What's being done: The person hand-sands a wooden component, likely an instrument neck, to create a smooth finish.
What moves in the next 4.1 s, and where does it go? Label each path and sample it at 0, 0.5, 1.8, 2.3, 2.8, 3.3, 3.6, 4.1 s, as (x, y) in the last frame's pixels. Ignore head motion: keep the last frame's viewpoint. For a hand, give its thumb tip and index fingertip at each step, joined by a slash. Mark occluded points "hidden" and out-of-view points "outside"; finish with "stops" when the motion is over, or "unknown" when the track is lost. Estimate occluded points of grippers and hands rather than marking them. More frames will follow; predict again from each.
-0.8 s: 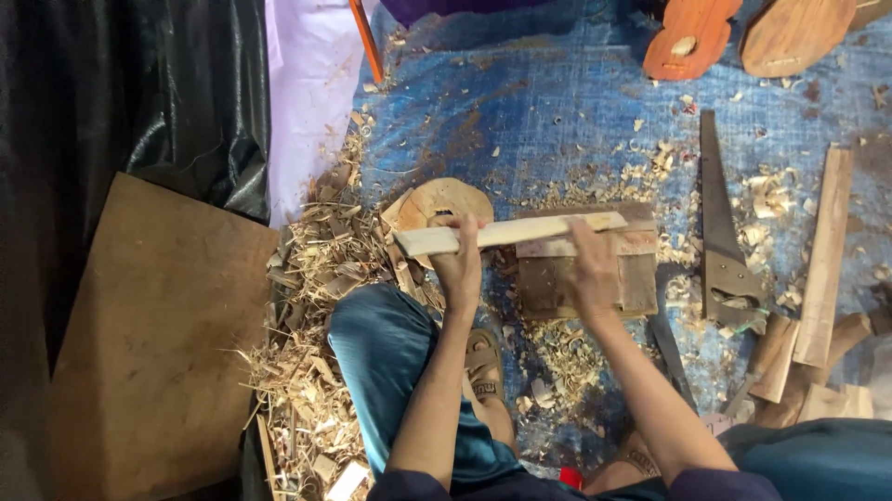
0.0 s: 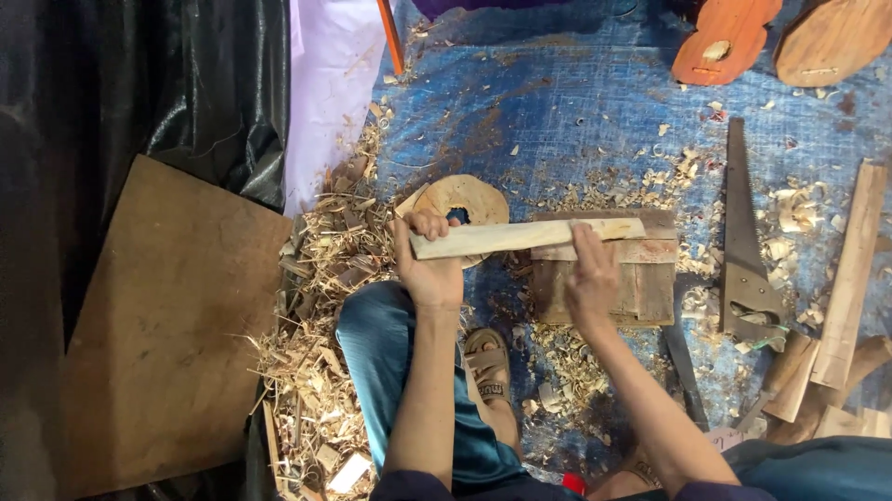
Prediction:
long pale wooden neck piece: (527, 235) (533, 237) (537, 236) (544, 237) (555, 243) (536, 240) (525, 236) (523, 236)
small grey sandpaper piece: hidden (505, 240) (459, 254) (461, 259) (524, 246) (544, 241) (544, 238) (545, 233)
left hand: (390, 219)/(417, 235) (408, 217)/(441, 204) (427, 219)/(458, 182) (434, 221)/(464, 182) (435, 222)/(459, 199) (441, 220)/(435, 202) (450, 221)/(427, 207) (434, 220)/(411, 215)
right hand: (578, 254)/(571, 224) (516, 264)/(495, 239) (477, 277)/(452, 264) (478, 282)/(458, 267) (533, 266)/(515, 244) (546, 259)/(536, 239) (559, 259)/(550, 233) (545, 259)/(536, 232)

